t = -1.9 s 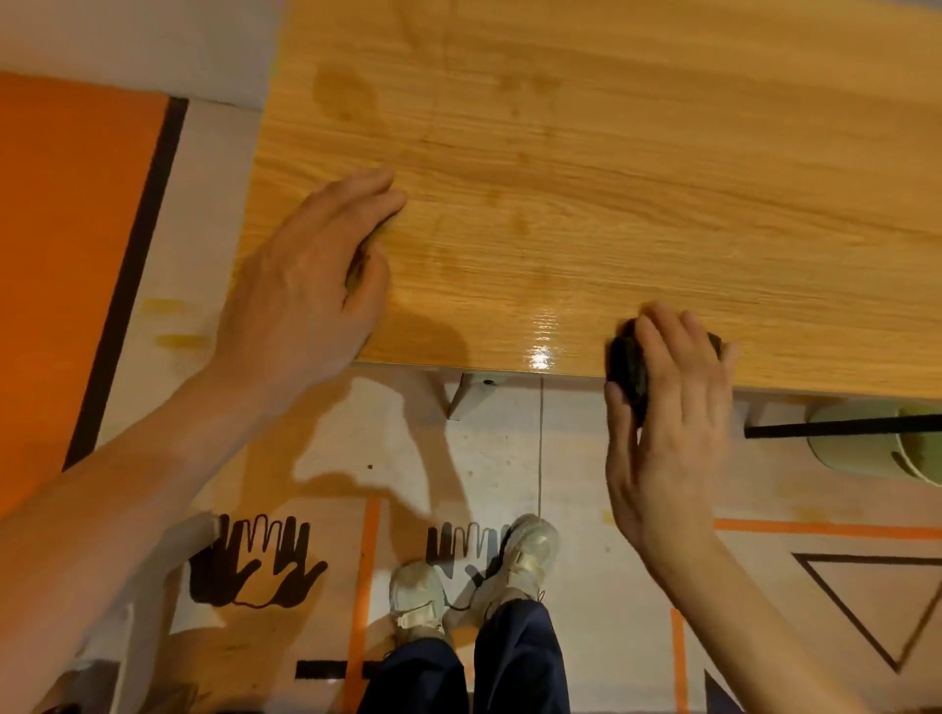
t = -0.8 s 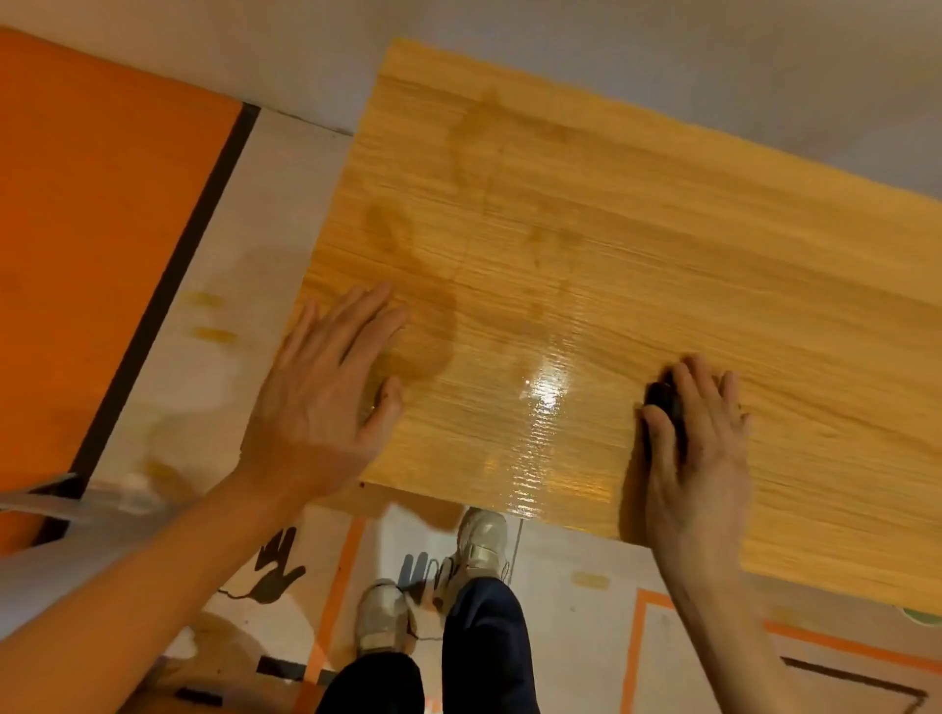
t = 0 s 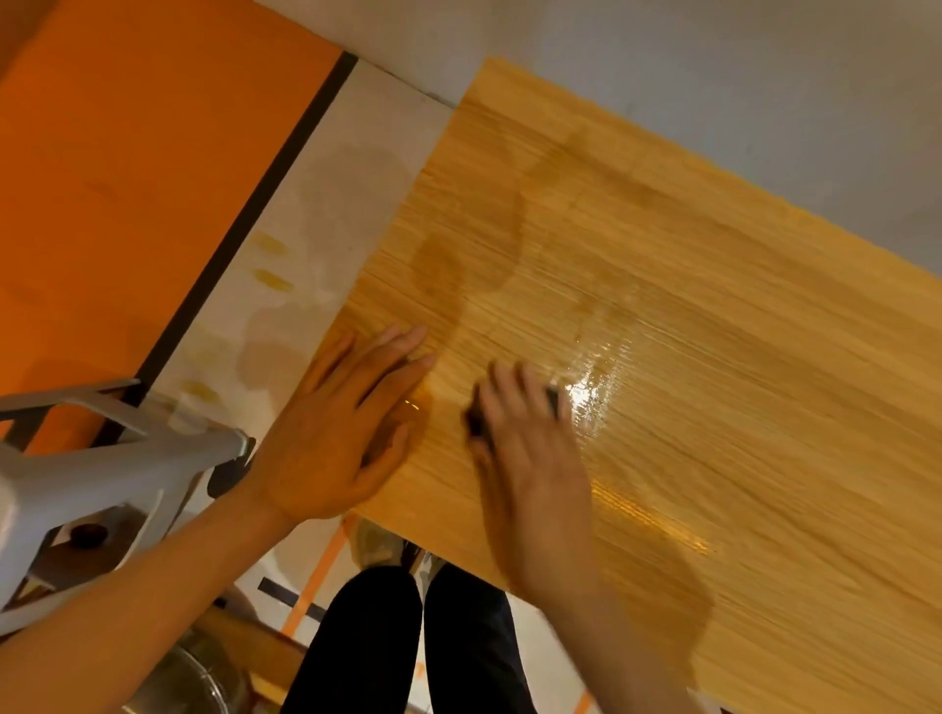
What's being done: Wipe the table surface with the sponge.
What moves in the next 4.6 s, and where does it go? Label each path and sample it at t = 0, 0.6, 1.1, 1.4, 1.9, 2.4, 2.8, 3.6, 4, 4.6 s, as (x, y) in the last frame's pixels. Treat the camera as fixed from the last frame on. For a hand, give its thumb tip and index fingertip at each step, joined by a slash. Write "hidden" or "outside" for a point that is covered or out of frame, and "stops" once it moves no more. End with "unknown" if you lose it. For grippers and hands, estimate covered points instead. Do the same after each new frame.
black sponge: (512, 417) (509, 318) (553, 350) (528, 460) (524, 404) (536, 336) (648, 315) (587, 196) (676, 210) (646, 138)
left hand: (411, 415)/(429, 348) (406, 416)/(429, 352) (415, 416)/(432, 355) (416, 415)/(434, 352) (460, 251)/(475, 203) (465, 246)/(473, 201) stops
right hand: (472, 435)/(485, 374) (480, 315)/(500, 274) (528, 338)/(550, 302) (494, 465)/(512, 410) (483, 416)/(501, 362) (497, 359)/(518, 301) (613, 319)/(637, 271) (553, 191)/(574, 155) (644, 202)/(668, 169) (611, 128)/(640, 98)

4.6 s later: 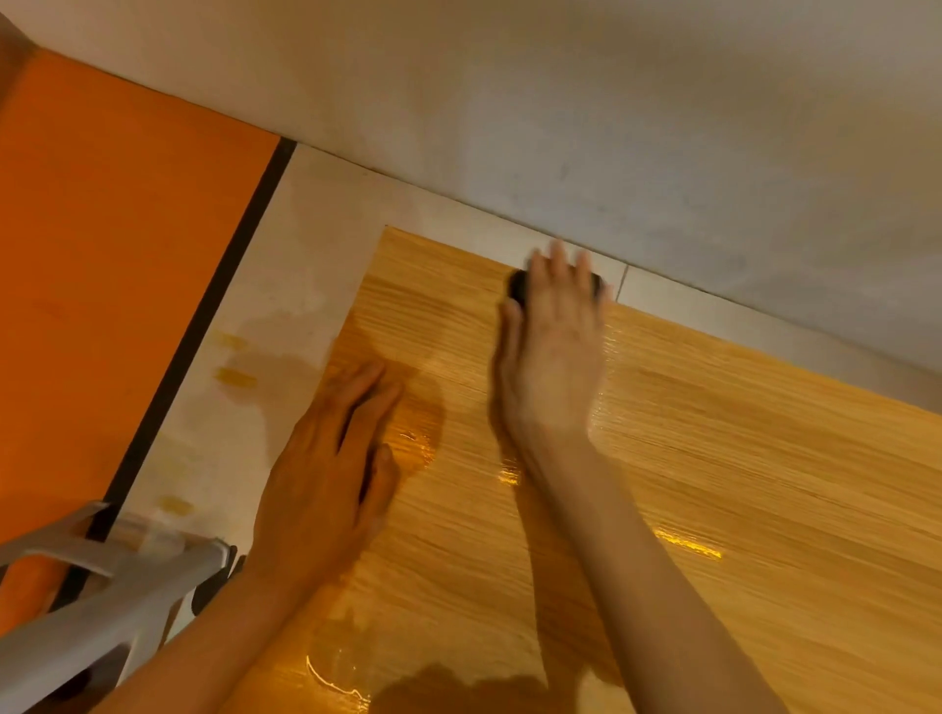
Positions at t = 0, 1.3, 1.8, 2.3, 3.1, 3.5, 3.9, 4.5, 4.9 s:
black sponge: (556, 294) (404, 242) (430, 245) (376, 369) (337, 371) (337, 370) (328, 416) (341, 505) (394, 481)
left hand: (387, 441)/(390, 378) (389, 442)/(395, 381) (361, 482)/(365, 416) (346, 508)/(341, 445) (347, 508)/(340, 444) (345, 510)/(340, 447) (309, 590)/(271, 522) stops
right hand: (518, 293)/(545, 252) (375, 241)/(386, 214) (407, 254)/(417, 206) (372, 397)/(350, 343) (286, 394)/(324, 379) (303, 389)/(316, 374) (296, 446)/(294, 387) (326, 539)/(305, 478) (368, 495)/(367, 433)

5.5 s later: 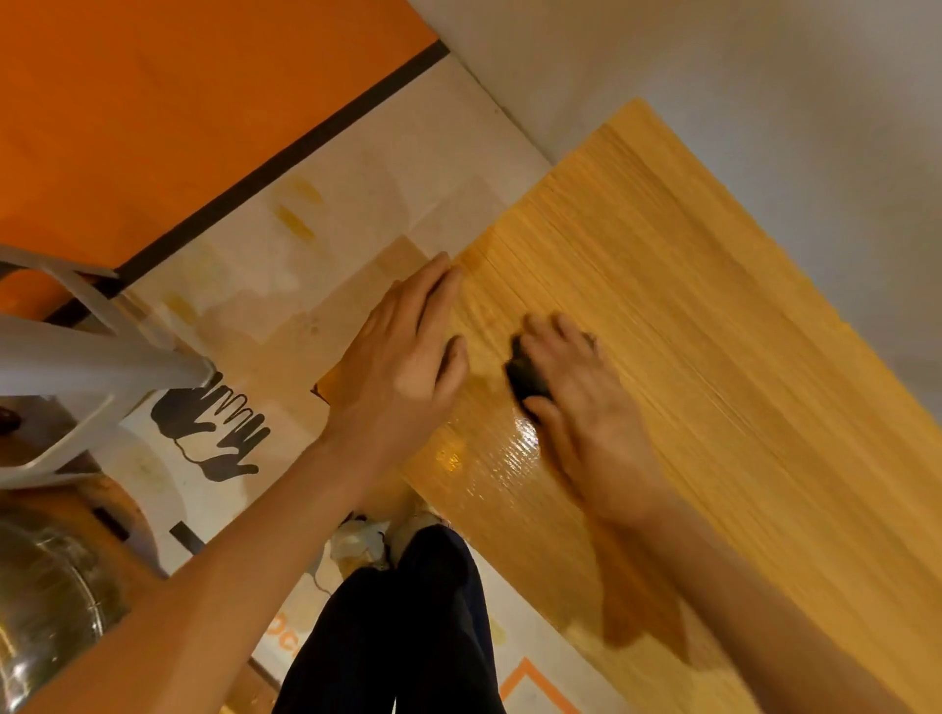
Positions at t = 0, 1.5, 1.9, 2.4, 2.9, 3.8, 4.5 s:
black sponge: (548, 371) (516, 207) (422, 287) (341, 351) (340, 364) (417, 448) (461, 300)
left hand: (457, 337)/(450, 269) (377, 366)/(363, 314) (374, 368)/(338, 306) (342, 412)/(296, 362) (354, 445)/(317, 393) (369, 441)/(317, 394) (406, 477)/(356, 431)
right hand: (536, 388)/(532, 327) (468, 194)/(479, 212) (379, 277)/(406, 289) (300, 373)/(305, 351) (318, 385)/(310, 338) (399, 471)/(377, 410) (446, 318)/(441, 259)

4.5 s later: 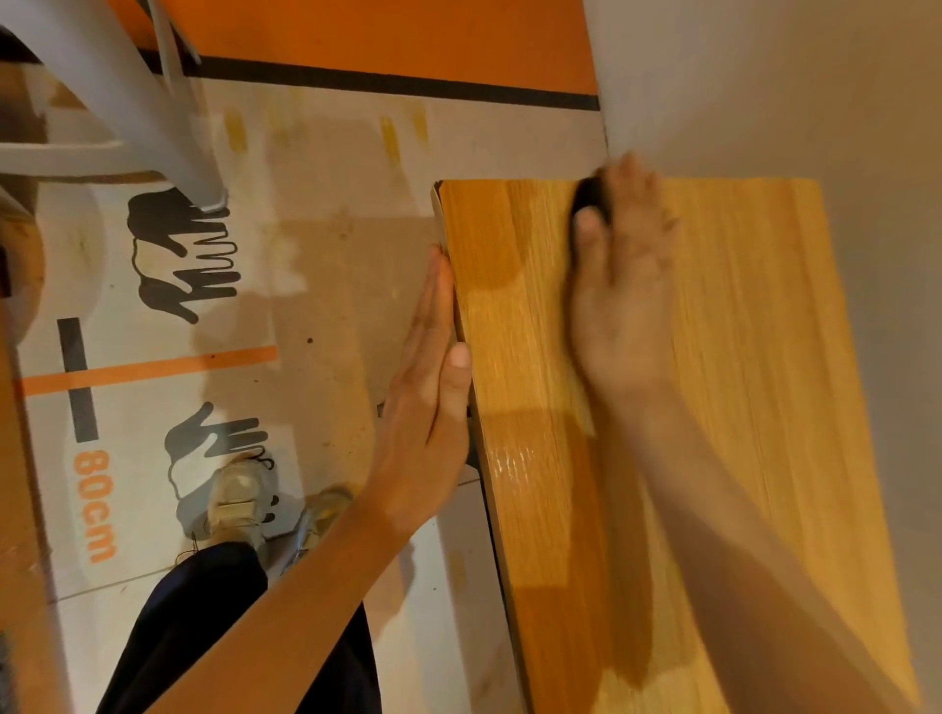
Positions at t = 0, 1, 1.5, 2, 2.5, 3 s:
black sponge: (614, 213) (478, 409) (484, 359) (496, 228) (604, 279) (596, 325)
left hand: (455, 341)/(434, 264) (484, 479)/(468, 400) (501, 483)/(472, 398) (475, 476)/(446, 386) (481, 432)/(478, 330) (544, 370)/(587, 273)
right hand: (596, 215)/(618, 166) (457, 423)/(440, 365) (466, 386)/(433, 332) (471, 227)/(475, 169) (573, 270)/(609, 218) (538, 374)/(595, 299)

